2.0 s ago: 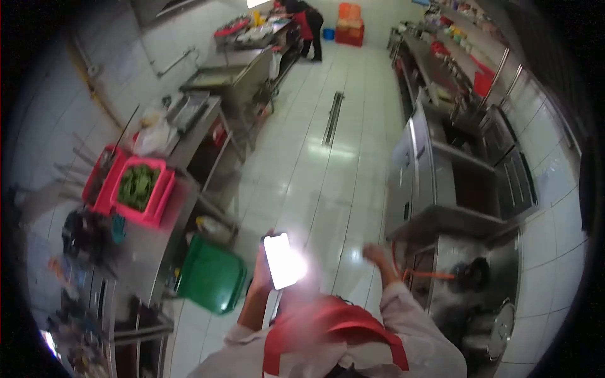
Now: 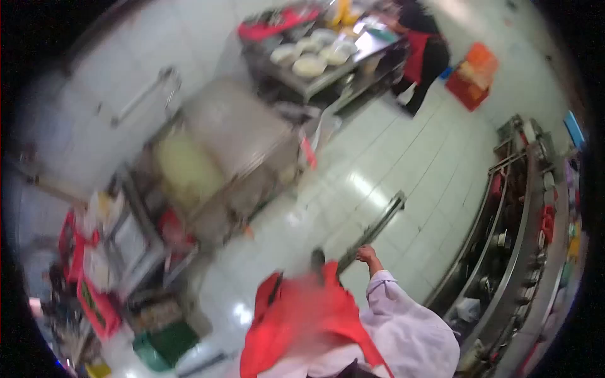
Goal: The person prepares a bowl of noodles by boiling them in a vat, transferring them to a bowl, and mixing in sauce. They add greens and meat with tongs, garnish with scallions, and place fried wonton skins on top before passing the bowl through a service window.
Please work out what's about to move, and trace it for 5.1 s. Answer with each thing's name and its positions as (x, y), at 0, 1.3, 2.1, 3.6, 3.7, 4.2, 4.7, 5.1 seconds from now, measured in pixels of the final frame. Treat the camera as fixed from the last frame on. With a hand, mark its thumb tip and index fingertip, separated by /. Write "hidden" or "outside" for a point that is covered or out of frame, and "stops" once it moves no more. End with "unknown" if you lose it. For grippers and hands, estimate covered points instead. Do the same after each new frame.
noodle strainer with wooden handle: hidden hidden (181, 173) (195, 166) (195, 162) (197, 154) (182, 153) (174, 150)
long metal tongs: hidden (310, 110) (289, 92) (271, 128) (292, 112) (301, 115) stops
portion of yellow noodles: hidden hidden (179, 171) (195, 163) (196, 160) (201, 152) (187, 155) (175, 149)
left hand: (244, 293)/(242, 292) (186, 174)/(179, 168) (204, 193)/(202, 185) (194, 188)/(193, 183) (185, 185)/(184, 182) (162, 171)/(158, 167) (157, 149)/(154, 148) (186, 168)/(179, 163)
right hand: (355, 254)/(356, 255) (321, 103)/(321, 109) (292, 92)/(292, 91) (249, 138)/(250, 139) (277, 112)/(276, 113) (308, 125)/(318, 121) (195, 160)/(192, 158) (176, 175)/(175, 180)

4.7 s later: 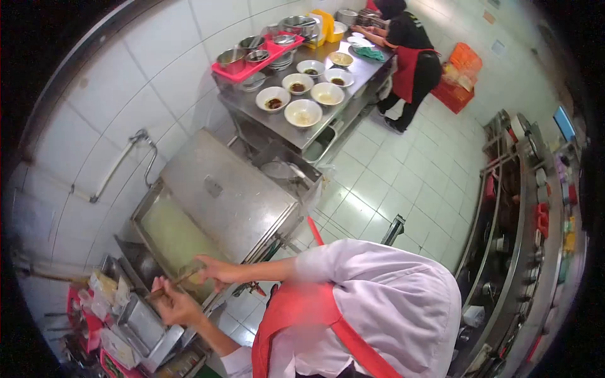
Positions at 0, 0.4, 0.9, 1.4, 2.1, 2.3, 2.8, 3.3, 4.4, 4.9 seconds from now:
noodle strainer with wooden handle: (190, 274) (180, 271) (144, 248) (165, 252) (177, 253) (162, 248) (200, 223) (263, 77) (168, 169) (84, 344)
portion of yellow noodles: (197, 275) (167, 278) (132, 259) (159, 252) (173, 256) (156, 249) (199, 210) hidden hidden hidden
left hand: (164, 283)/(159, 281) (204, 298)/(196, 298) (220, 307)/(214, 303) (201, 323)/(198, 319) (187, 322)/(182, 317) (186, 317)/(184, 312) (171, 300)/(170, 298) (174, 296)/(174, 297) (175, 356)/(173, 355) outside
right hand: (206, 276)/(199, 268) (189, 292)/(189, 293) (183, 282)/(180, 282) (186, 291)/(186, 289) (190, 287)/(185, 286) (193, 283)/(186, 276) (234, 234)/(239, 238) (265, 129)/(272, 123) (201, 187)/(200, 179) (93, 327)/(94, 325)

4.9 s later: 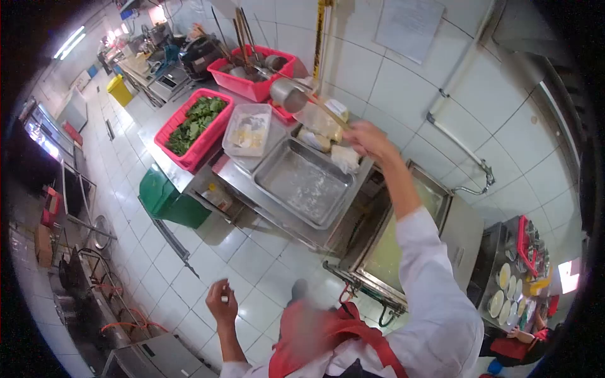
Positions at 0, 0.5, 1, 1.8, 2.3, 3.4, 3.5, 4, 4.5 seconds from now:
white mixing bowl: (504, 276) (504, 276) (504, 276) (503, 276) (508, 277) (528, 310) (527, 314) (526, 320) (529, 324)
portion of yellow noodles: hidden hidden (522, 314) (507, 281) (514, 281) (538, 310) (538, 316) (538, 324) (537, 329)
metal fork: hidden hidden hidden hidden hidden (533, 315) (537, 319) (540, 329) (533, 332)
left hand: (229, 289)/(228, 283) (273, 327)/(275, 327) (438, 351)/(440, 350) (495, 281)/(491, 274) (500, 279)/(498, 272) (531, 296)/(527, 298) (532, 300)/(527, 303) (532, 307)/(527, 308) (534, 314)/(530, 314)
right hand: (341, 133)/(347, 137) (293, 289)/(291, 277) (455, 367)/(458, 362) (503, 330)/(502, 330) (513, 270)/(514, 267) (534, 314)/(535, 315) (537, 319)/(537, 321) (541, 330)/(541, 332) (533, 335)/(533, 337)

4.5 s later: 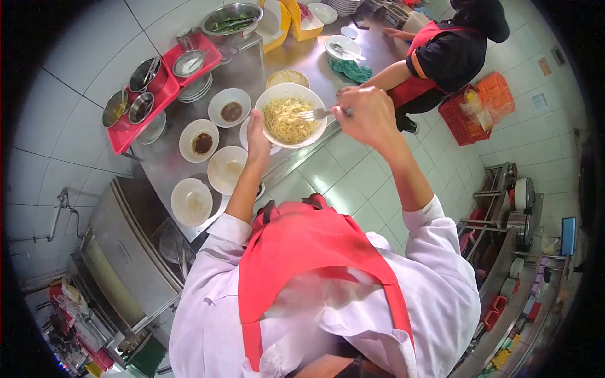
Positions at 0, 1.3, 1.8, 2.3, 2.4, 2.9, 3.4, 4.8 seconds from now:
white mixing bowl: (290, 115) (325, 129) (310, 127) (320, 129) (317, 127) (323, 121) (327, 119) (333, 107)
portion of yellow noodles: (288, 120) (326, 131) (318, 123) (322, 129) (328, 117) (322, 121) (339, 99) (340, 107)
metal fork: (319, 113) (347, 120) (360, 101) (351, 113) (363, 96) (344, 105) (378, 66) (368, 89)
left hand: (255, 107)/(269, 103) (286, 108)/(304, 111) (274, 112)/(286, 113) (285, 110)/(300, 116) (284, 108)/(298, 114) (286, 99)/(303, 103) (292, 96)/(305, 101) (298, 84)/(312, 89)
right hand: (332, 114)/(342, 114) (343, 121)/(354, 118) (367, 97)/(380, 96) (355, 110)/(365, 113) (370, 91)/(379, 95) (354, 99)/(364, 97) (379, 69)/(393, 74) (377, 83)/(385, 81)

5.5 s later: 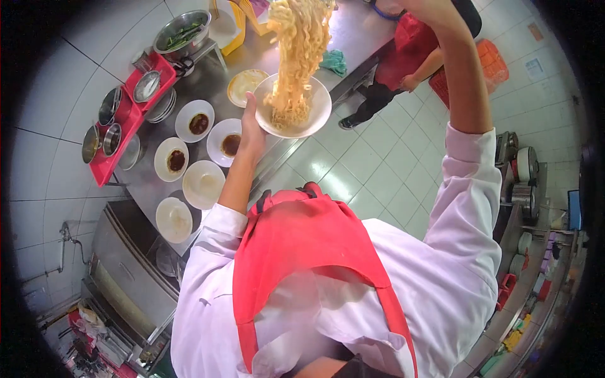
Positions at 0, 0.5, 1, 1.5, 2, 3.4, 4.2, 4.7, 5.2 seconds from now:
white mixing bowl: (292, 105) (295, 92) (284, 59) (286, 25) (289, 15) (292, 19) (287, 24) (211, 103) (139, 202)
portion of yellow noodles: (296, 59) (299, 39) (282, 14) (291, 27) (299, 30) (303, 36) stops
metal fork: hidden hidden hidden (318, 3) (311, 11) (323, 25) (323, 26) (332, 23) (152, 135)
left hand: (247, 91)/(268, 89) (255, 78)/(272, 78) (248, 40)/(268, 45) (276, 8)/(274, 14) (295, 3)/(284, 1) (292, 4)/(276, 3) (284, 8)/(272, 11) (183, 96)/(189, 102) (123, 209)/(128, 213)
right hand: outside outside outside (322, 3)/(327, 2) (315, 12)/(320, 13) (324, 24)/(329, 28) (327, 24)/(330, 26) (340, 22)/(347, 24) (162, 132)/(159, 133)

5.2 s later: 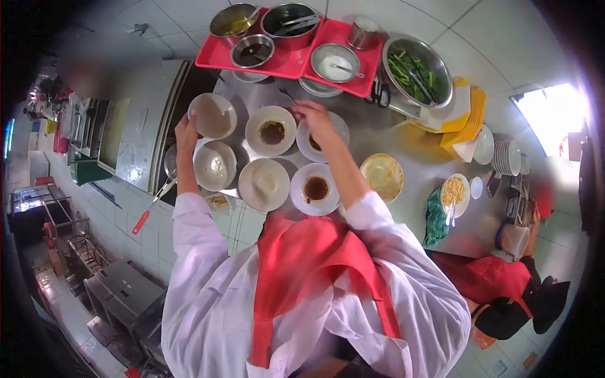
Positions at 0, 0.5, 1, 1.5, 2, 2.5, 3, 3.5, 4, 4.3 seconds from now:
white mixing bowl: (213, 116) (225, 119) stops
steel bowl of leafy greens: (417, 73) (417, 73) (417, 73) (416, 74) (435, 165) (442, 199) (432, 195) (426, 188) stops
short metal serving tongs: (419, 80) (419, 80) (436, 80) (461, 116) (456, 186) (462, 215) (456, 221) (464, 215) (462, 200) (468, 202)
small portion of greens: hidden hidden hidden hidden hidden hidden hidden (463, 198) (467, 184) (471, 186)
left hand: (193, 111)/(194, 112) (204, 110)/(211, 110) (221, 96)/(211, 93) (409, 87)/(402, 84) (411, 169)/(412, 170) (426, 194)/(417, 200) (413, 190)/(408, 195) (407, 185)/(404, 188) stops
right hand: (299, 110)/(296, 104) (303, 89)/(306, 71) (446, 99)/(447, 100) (472, 138)/(473, 146) (462, 203)/(461, 204) (466, 231)/(464, 232) (464, 238)/(462, 235) (467, 234)/(461, 233) (468, 206)/(465, 207) (475, 207)/(473, 209)

